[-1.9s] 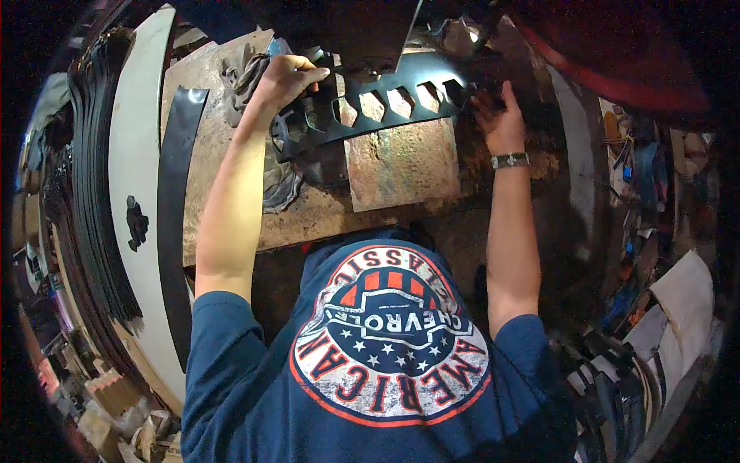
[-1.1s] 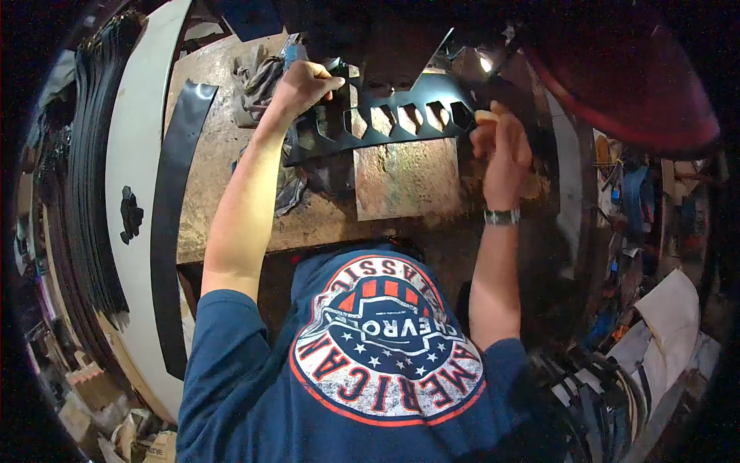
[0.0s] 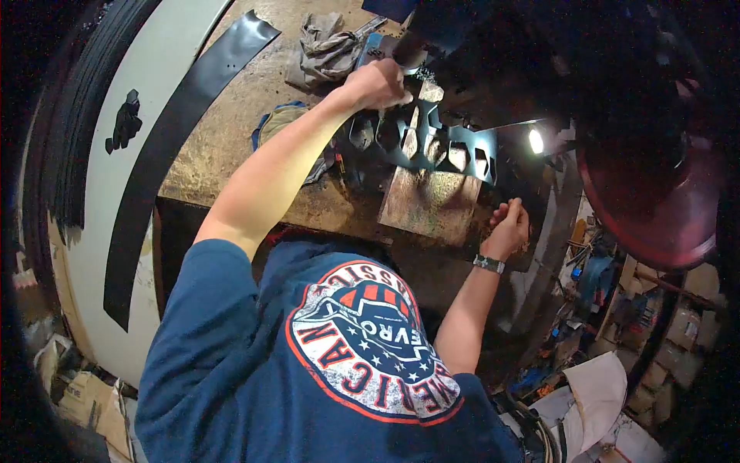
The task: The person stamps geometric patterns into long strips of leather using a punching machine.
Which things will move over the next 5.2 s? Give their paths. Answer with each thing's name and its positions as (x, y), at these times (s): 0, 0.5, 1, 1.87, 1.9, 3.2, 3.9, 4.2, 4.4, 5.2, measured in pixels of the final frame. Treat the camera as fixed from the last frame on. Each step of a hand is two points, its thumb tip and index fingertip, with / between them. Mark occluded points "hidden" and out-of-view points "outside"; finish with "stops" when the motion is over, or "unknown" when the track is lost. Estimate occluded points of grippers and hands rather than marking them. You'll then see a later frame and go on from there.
black leather strip with punched holes: (445, 137) (436, 194) (420, 191) (453, 196) (453, 195) (442, 154) (446, 132) (445, 131) (442, 130) (438, 140)
small black leather cutout: hidden (439, 123) (402, 89) hidden hidden hidden hidden hidden hidden hidden
left hand: (406, 94)/(394, 92) (428, 140)/(426, 100) (410, 100)/(410, 90) (265, 147)/(254, 127) (300, 164)/(286, 137) (402, 129)/(395, 108) (403, 82)/(397, 79) (404, 89)/(393, 83) (401, 89)/(394, 83) (397, 96)/(391, 91)
right hand: (520, 199)/(509, 204) (488, 206)/(479, 207) (485, 212)/(474, 205) (498, 217)/(492, 209) (499, 217)/(493, 209) (494, 177)/(493, 179) (502, 151)/(500, 151) (500, 150)/(498, 153) (495, 153)/(493, 156) (501, 158)/(497, 159)

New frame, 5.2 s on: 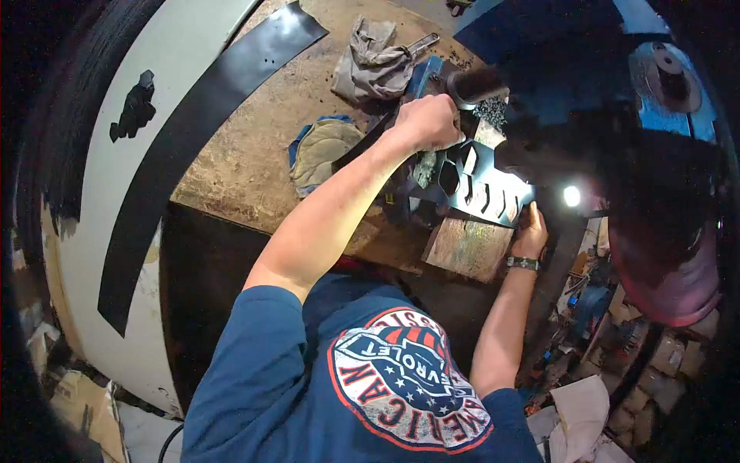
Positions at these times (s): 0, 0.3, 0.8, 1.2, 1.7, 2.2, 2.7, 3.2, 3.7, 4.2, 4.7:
black leather strip with punched holes: (483, 183) (485, 179) (483, 175) (489, 175) (492, 176) (493, 177) (493, 178) (487, 205) (465, 231) (453, 226) (475, 236)
small black leather cutout: hidden hidden hidden hidden hidden hidden hidden hidden (489, 166) (468, 131) (128, 95)
left hand: (459, 137)/(451, 128) (460, 130)/(454, 122) (464, 132)/(454, 121) (469, 133)/(461, 124) (471, 136)/(466, 127) (468, 134)/(462, 124) (469, 135)/(462, 124) (441, 171)/(434, 164) (490, 173)/(491, 142) (466, 145)/(471, 139) (126, 98)/(124, 98)
right hand: (532, 204)/(529, 203) (533, 202)/(529, 203) (532, 201)/(529, 200) (532, 199)/(528, 199) (534, 204)/(528, 204) (581, 230)/(574, 216) (582, 220)/(566, 214) (534, 236)/(527, 239) (518, 244)/(511, 243) (518, 251)/(512, 244) (542, 250)/(530, 242)

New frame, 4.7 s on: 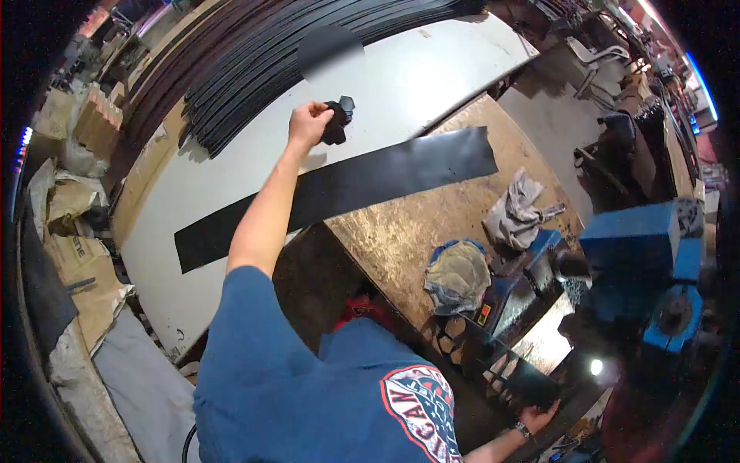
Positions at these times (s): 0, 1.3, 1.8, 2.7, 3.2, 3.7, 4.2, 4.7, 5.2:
black leather strip with punched holes: (515, 370) (529, 340) (537, 342) (552, 327) (552, 330) (552, 327) (553, 333) (551, 335) (541, 349)
left hand: (330, 112)/(326, 109) (533, 293)/(533, 269) (539, 313)/(540, 300) (554, 293)/(550, 282) (559, 295)/(554, 284) (557, 290)/(553, 284) (558, 291)/(555, 284) (557, 290)/(555, 284) (540, 308)/(536, 300)
right hand: (558, 400)/(552, 391) (561, 374)/(560, 370) (561, 372)/(559, 371) (577, 356)/(579, 356) (577, 358)/(574, 358) (574, 366)/(569, 362) (591, 399)/(594, 384) (597, 382)/(585, 378) (560, 379)/(557, 389)

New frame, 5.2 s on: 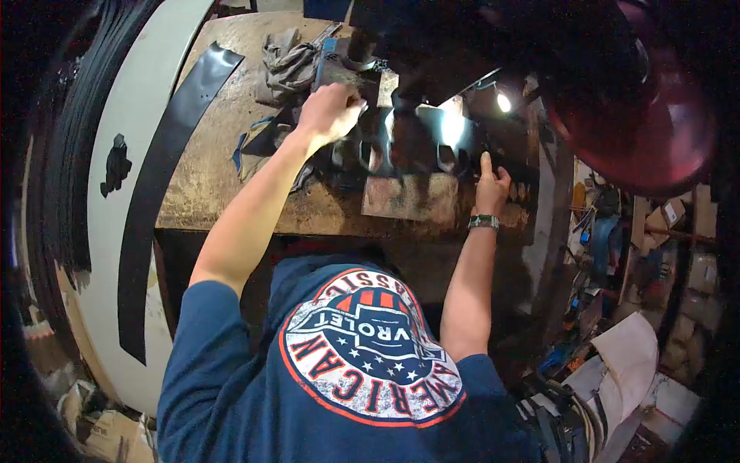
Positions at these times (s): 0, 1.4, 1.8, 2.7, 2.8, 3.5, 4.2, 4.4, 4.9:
black leather strip with punched holes: (410, 139) (423, 160) (439, 168) (413, 138) (417, 139) (407, 118) (415, 114) stops
left hand: (360, 105)/(350, 104) (110, 152)/(110, 156) (239, 145)/(232, 134) (344, 118)/(333, 91) (361, 118)/(351, 96) (358, 85)/(351, 85) (355, 76)/(345, 78) stops
right hand: (484, 154)/(499, 169) (476, 176)/(460, 179) (479, 187)/(469, 180) (477, 172)/(474, 171) (474, 170)/(470, 169) (464, 132)/(468, 132) (470, 125)/(471, 128) (469, 126)/(472, 131) (499, 140)/(482, 150)

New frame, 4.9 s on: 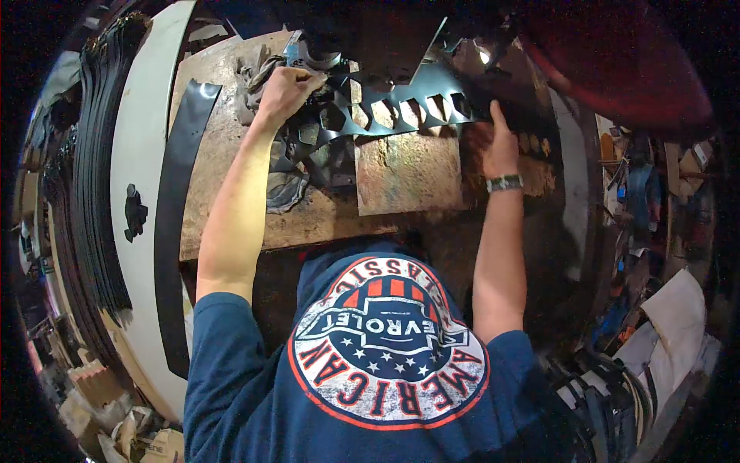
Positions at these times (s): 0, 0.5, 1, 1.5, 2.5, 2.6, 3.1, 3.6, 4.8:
black leather strip with punched holes: (397, 100) (398, 101) (398, 100) (400, 109) (409, 135) (407, 135) (441, 138) (424, 140) (399, 117)
small black leather cutout: hidden hidden hidden hidden (344, 77) (308, 77) (118, 221) hidden hidden
left hand: (323, 79)/(316, 78) (323, 80)/(316, 81) (323, 80)/(317, 82) (330, 101)/(316, 110) (352, 88)/(339, 78) (305, 92)/(299, 85) (119, 213)/(119, 218) (311, 166)/(286, 138) (335, 93)/(324, 89)
right hand: (494, 103)/(480, 118) (520, 82)/(504, 59) (498, 65)/(479, 78) (498, 130)/(494, 142) (473, 134)/(461, 135) (475, 132)/(460, 133) (502, 150)/(485, 146) (483, 146)/(472, 139) (479, 116)/(473, 120)

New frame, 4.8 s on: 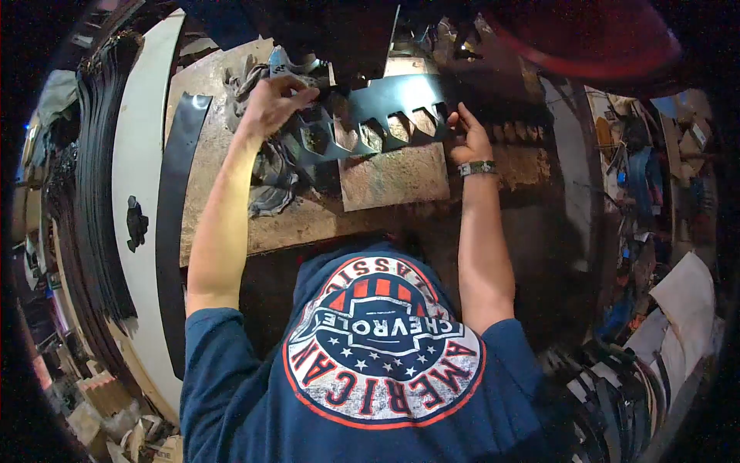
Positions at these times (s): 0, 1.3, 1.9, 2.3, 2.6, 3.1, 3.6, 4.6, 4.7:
black leather strip with punched holes: (379, 112) (375, 96) (374, 96) (375, 94) (374, 96) (375, 93) (388, 151) (417, 143) (424, 144)
small black leather cutout: hidden hidden hidden hidden hidden hidden (353, 90) (123, 221) (121, 229)
left hand: (314, 93)/(305, 91) (312, 77)/(307, 84) (311, 78)/(303, 83) (311, 77)/(303, 82) (311, 76)/(300, 83) (312, 76)/(303, 82) (334, 156)/(304, 158) (131, 218)/(137, 222) (127, 223)/(131, 226)
right hand: (462, 104)/(457, 110) (453, 81)/(458, 83) (469, 93)/(461, 97) (489, 81)/(482, 70) (484, 59)/(476, 42) (480, 65)/(453, 82) (449, 127)/(477, 121) (463, 108)/(451, 114) (468, 111)/(455, 115)

